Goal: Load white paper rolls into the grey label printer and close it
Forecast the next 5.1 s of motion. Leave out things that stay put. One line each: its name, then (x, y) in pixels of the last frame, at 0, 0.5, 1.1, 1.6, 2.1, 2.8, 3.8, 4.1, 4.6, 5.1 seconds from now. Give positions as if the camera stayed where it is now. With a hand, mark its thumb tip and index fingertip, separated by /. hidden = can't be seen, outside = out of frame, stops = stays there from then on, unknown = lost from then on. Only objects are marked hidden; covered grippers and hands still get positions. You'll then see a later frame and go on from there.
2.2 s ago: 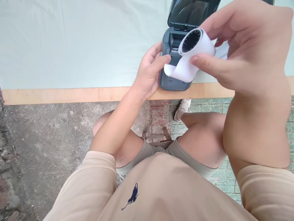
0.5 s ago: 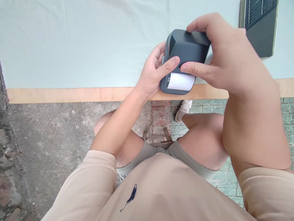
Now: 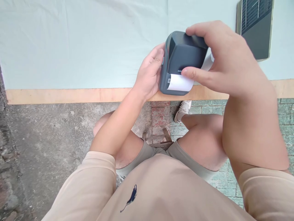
white paper roll with wide ribbed core: (180, 82) (180, 82) (189, 62) (191, 59) (246, 17) (242, 13) stops
white paper roll with narrow core: (208, 61) (208, 61) (208, 61) (208, 61) (208, 61) (220, 51) hidden (187, 48) (190, 38) (191, 43)
left hand: (162, 47)/(175, 42) (164, 45)/(175, 39) (176, 56)/(181, 45) (173, 54)/(179, 47) (171, 51)/(173, 45) (172, 51)/(175, 43) (171, 52)/(176, 41) (172, 50)/(176, 40) stops
right hand: (184, 71)/(183, 37) (181, 77)/(182, 31) (193, 55)/(186, 45) (193, 64)/(183, 54) (237, 31)/(245, 4) (216, 62)/(227, 41) (218, 34)/outside (184, 63)/(179, 54) (184, 53)/(188, 34) (189, 58)/(190, 40)

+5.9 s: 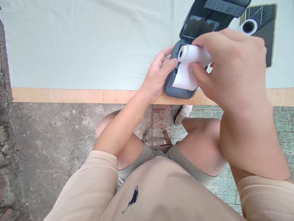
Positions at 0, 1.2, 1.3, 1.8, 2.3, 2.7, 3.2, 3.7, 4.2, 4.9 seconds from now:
grey label printer: (182, 71) (183, 71) (183, 71) (184, 70) (189, 69) (189, 70) (186, 70) (188, 71) stops
white paper roll with narrow core: (194, 56) (195, 61) (193, 62) (189, 67) (191, 69) (187, 87) stops
left hand: (176, 56)/(180, 49) (181, 58)/(183, 50) (180, 58)/(182, 49) (186, 71)/(181, 46) (183, 79)/(183, 44) (183, 58)/(183, 49) (178, 59)/(184, 51) (182, 62)/(188, 55) (183, 60)/(189, 55) (181, 65)/(189, 56)
right hand: (197, 67)/(194, 48) (193, 68)/(194, 60) (188, 69)/(189, 62) (188, 71)/(190, 74) unknown

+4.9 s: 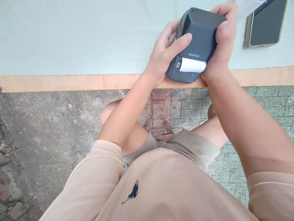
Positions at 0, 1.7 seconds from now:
left hand: (188, 36)/(196, 24) (184, 29)/(194, 18)
right hand: (226, 23)/(209, 25) outside

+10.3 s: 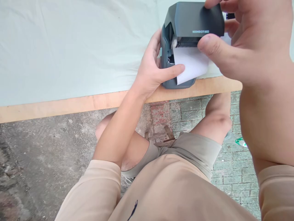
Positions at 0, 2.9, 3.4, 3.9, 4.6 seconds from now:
white paper roll with wide ribbed core: (228, 25) (228, 25) (220, 23) (198, 52) (185, 42)
white paper roll with narrow core: (189, 60) hidden outside stops
left hand: (184, 60)/(180, 27) (174, 37)/(185, 32) (174, 36)/(189, 26) (175, 37)/(183, 32) (176, 45)/(180, 30)

